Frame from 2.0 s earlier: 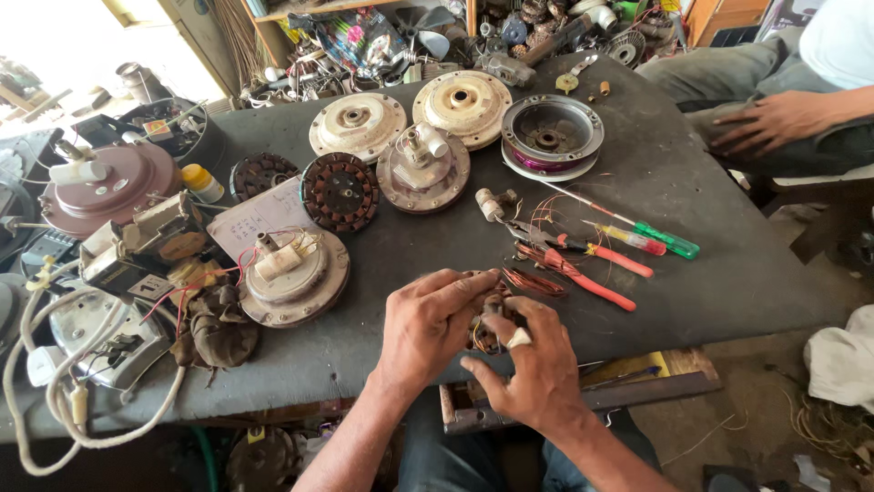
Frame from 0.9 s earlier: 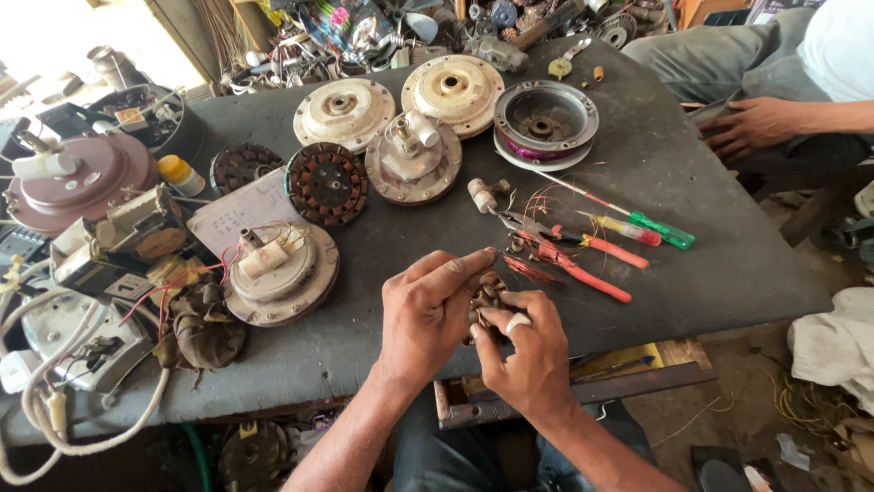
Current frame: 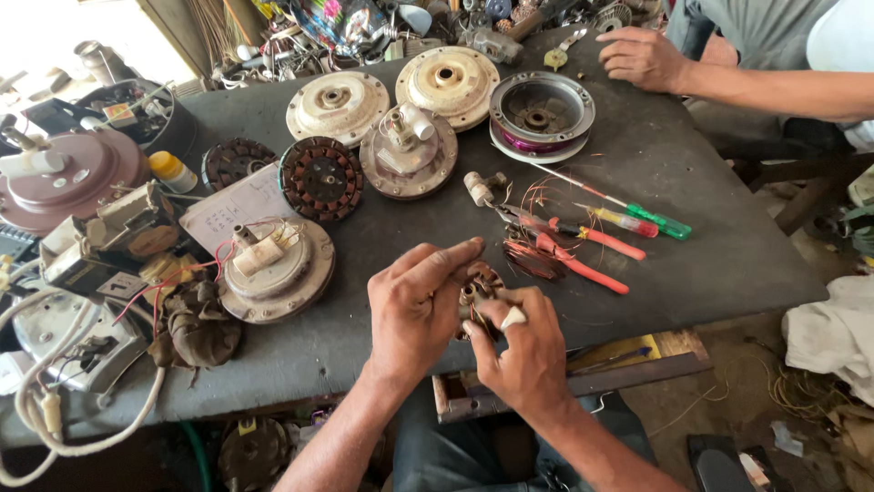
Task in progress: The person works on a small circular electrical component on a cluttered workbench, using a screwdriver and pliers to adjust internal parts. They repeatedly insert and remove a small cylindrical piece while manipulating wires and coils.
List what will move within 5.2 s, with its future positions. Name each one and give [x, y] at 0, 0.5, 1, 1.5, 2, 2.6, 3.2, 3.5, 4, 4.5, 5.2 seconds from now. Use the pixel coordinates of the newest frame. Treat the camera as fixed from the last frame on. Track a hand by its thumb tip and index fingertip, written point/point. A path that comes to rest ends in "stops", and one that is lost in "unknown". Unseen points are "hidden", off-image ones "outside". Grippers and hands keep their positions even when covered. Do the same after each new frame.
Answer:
small round copper-wound stator with brass shaft: [477, 299] [478, 303] [475, 297] [451, 308] [440, 298] [442, 301] [441, 302] [436, 301] [432, 301] [435, 302] [440, 296]
loose coil of copper wire: [533, 257] [533, 257] [533, 257] [533, 257] hidden hidden hidden hidden [507, 237] [503, 245] [509, 231]
left hand: [460, 266]/[474, 240] [459, 271]/[478, 244] [458, 276]/[471, 252] [446, 278]/[449, 251] [483, 337]/[438, 312] [434, 334]/[423, 305] [440, 327]/[428, 308] [427, 326]/[426, 309] [435, 320]/[427, 310] [435, 315]/[437, 301] [436, 314]/[429, 303]
right hand: [473, 326]/[479, 309] [471, 323]/[479, 307] [466, 314]/[473, 306] [474, 333]/[479, 274] [428, 267]/[415, 238] [442, 279]/[435, 272] [452, 262]/[446, 260] [450, 267]/[444, 265] [442, 258]/[434, 255] [438, 261]/[427, 259] [447, 248]/[445, 248]

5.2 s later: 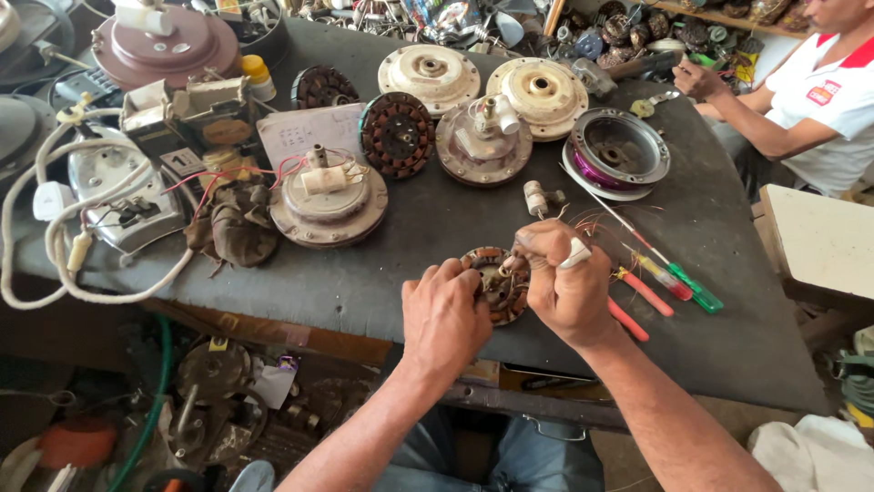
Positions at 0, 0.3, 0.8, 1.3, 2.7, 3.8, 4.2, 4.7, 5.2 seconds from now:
small round copper-wound stator with brass shaft: [494, 284] [501, 286] [515, 293] [508, 288] [512, 287] [498, 276] [496, 276] [514, 275] [515, 270]
loose coil of copper wire: [594, 243] [602, 251] [617, 282] [609, 280] [609, 277] [609, 277] [609, 277] [622, 268] [646, 236]
left hand: [477, 302]/[474, 290] [479, 300]/[482, 285] [495, 297]/[500, 272] [495, 304]/[485, 268] [495, 306]/[494, 273] [480, 308]/[488, 285] [486, 311]/[486, 293] [524, 324]/[492, 236] [533, 319]/[479, 231]
right hand: [524, 240]/[526, 238] [524, 242]/[523, 240] [597, 152]/[602, 155] [567, 222]/[569, 236] [533, 281]/[519, 256] [517, 290]/[511, 271] [520, 287]/[513, 265] [610, 298]/[636, 243] [700, 271]/[696, 261]

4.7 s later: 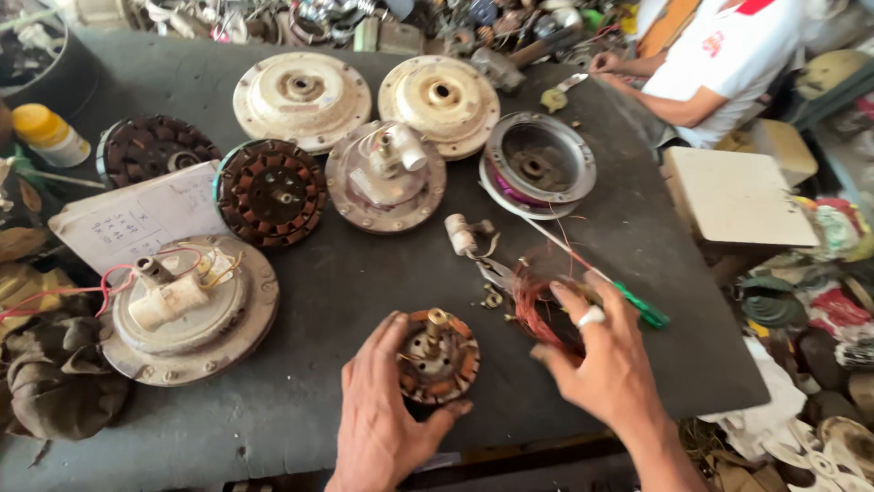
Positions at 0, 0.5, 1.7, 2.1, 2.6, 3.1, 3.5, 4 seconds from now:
loose coil of copper wire: [550, 313] [564, 273] stops
small yellow screwdriver with red cap: [592, 295] [592, 295] [446, 385] [457, 377] [464, 378] [458, 394] [457, 380] [466, 379]
left hand: [458, 409]/[398, 319] [468, 403]/[381, 316] [448, 379]/[394, 319] [459, 389]/[408, 323] [472, 394]/[419, 320] [442, 378]/[414, 318] [453, 387]/[415, 323] [463, 394]/[413, 323]
right hand: [544, 348]/[559, 285] [622, 284]/[617, 272] [453, 421]/[448, 419] [462, 400]/[463, 403] [502, 401]/[495, 402] [462, 429]/[463, 428] [463, 405]/[464, 403] [488, 396]/[492, 401]

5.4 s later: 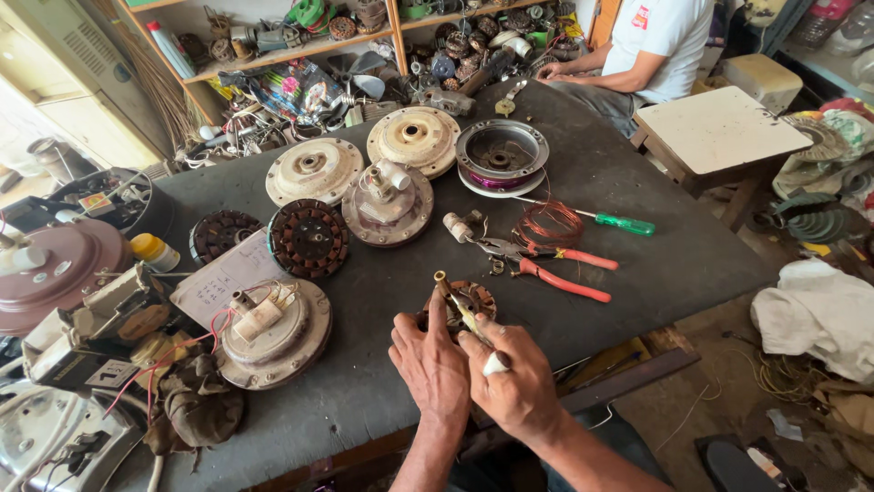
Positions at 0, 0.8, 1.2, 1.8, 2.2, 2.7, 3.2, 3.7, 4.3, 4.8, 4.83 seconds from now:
small yellow screwdriver with red cap: [471, 321] [473, 292] [477, 292] [481, 297] [494, 304] [492, 298] [470, 289] stops
left hand: [455, 330]/[435, 288] [497, 338]/[444, 291] [500, 336]/[445, 291] [497, 333]/[446, 291] [492, 329]/[447, 282] [492, 330]/[447, 284] [495, 333]/[447, 285] [484, 322]/[445, 287] [490, 334]/[447, 288] stops
right hand: [472, 345]/[468, 329] [493, 310]/[479, 298] [495, 309]/[479, 293] [497, 315]/[477, 302] [489, 312]/[481, 289] [487, 303]/[481, 286] [491, 300]/[474, 283] [480, 311]/[474, 292] [485, 313]/[476, 289] [499, 316]/[481, 290] [498, 315]/[480, 290]

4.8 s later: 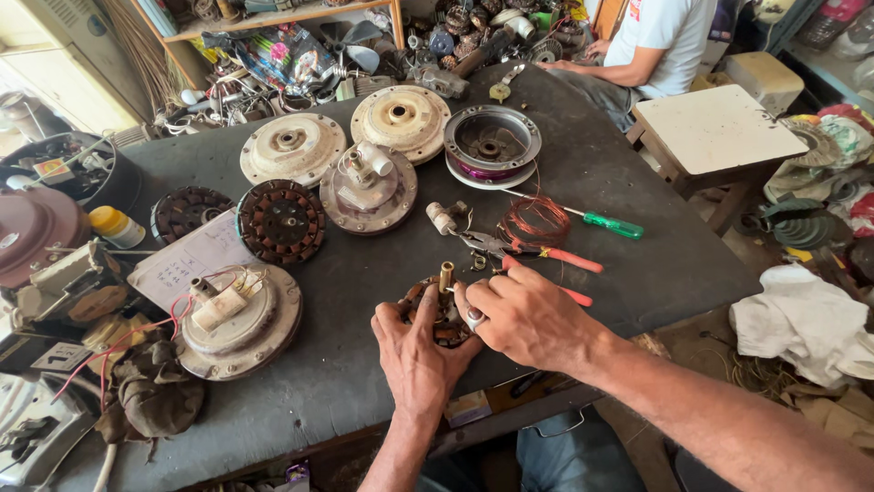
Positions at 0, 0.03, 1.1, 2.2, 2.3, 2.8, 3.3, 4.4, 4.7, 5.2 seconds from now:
small yellow screwdriver with red cap: [453, 291] [453, 291] [459, 296] [441, 286] [441, 285] [437, 284] [441, 282] [444, 285] [441, 285] [458, 299]
left hand: [477, 333]/[431, 285] [477, 333]/[431, 285] [469, 326]/[429, 281] [472, 334]/[424, 280] [470, 333]/[422, 282] [467, 331]/[420, 278] [469, 328]/[421, 274] [466, 326]/[423, 278] [459, 314]/[421, 277] [459, 322]/[422, 280]
right hand: [482, 318]/[465, 290] [481, 317]/[464, 289] [461, 310]/[460, 285] [477, 311]/[451, 277] [474, 311]/[449, 279] [469, 303]/[447, 277] [460, 295]/[445, 270] [457, 305]/[450, 279] [450, 307]/[447, 281] [445, 304]/[449, 284]

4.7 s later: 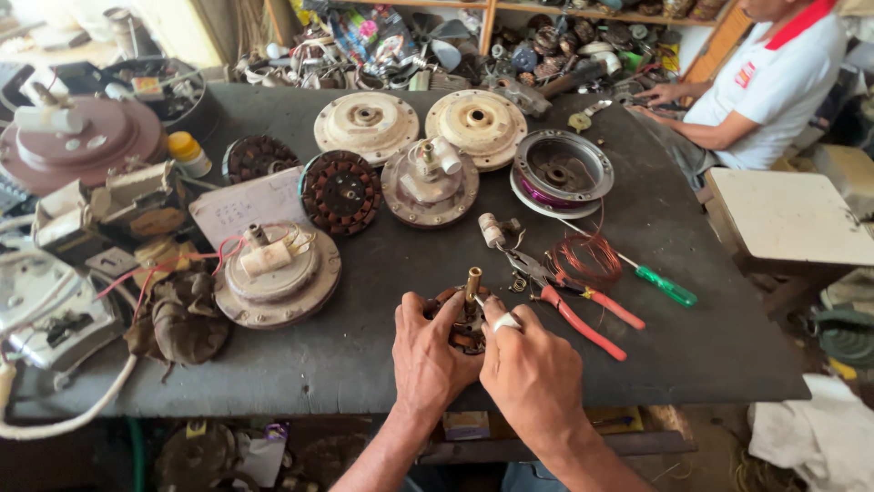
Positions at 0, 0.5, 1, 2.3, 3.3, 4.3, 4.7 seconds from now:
small yellow screwdriver with red cap: [482, 303] [496, 322] [481, 309] [480, 301] [480, 301] [470, 301] [499, 316]
left hand: [491, 337]/[462, 290] [489, 344]/[463, 292] [490, 353]/[463, 292] stops
right hand: [487, 328]/[490, 301] [482, 323]/[490, 304] [490, 332]/[486, 307] [507, 309]/[495, 288] [511, 313]/[488, 291] [493, 302]/[478, 298] [486, 320]/[486, 298]

